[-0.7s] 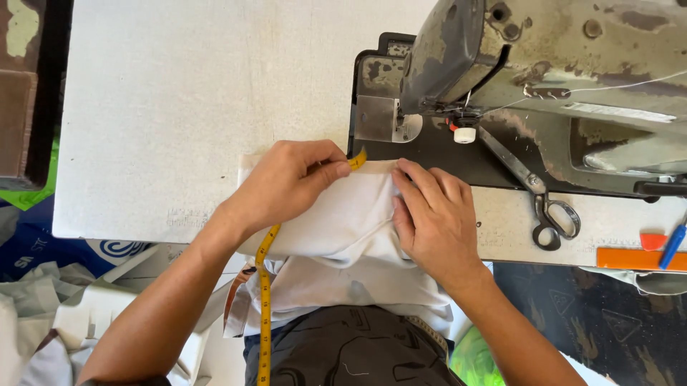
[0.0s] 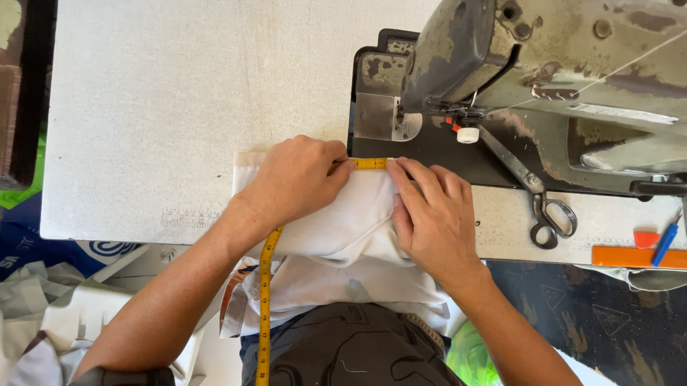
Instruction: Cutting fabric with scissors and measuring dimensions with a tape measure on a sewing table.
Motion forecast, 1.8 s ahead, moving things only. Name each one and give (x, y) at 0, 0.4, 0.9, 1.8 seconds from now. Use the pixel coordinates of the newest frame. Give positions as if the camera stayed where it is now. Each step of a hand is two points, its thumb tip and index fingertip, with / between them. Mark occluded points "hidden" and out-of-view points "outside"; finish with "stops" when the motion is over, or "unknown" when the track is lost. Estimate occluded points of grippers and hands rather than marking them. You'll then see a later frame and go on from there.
yellow tape measure: (267, 249) (319, 163) (275, 159) (258, 157)
left hand: (345, 163)/(338, 167) (279, 164)/(276, 162) (211, 152)/(219, 157) (369, 196)/(389, 174)

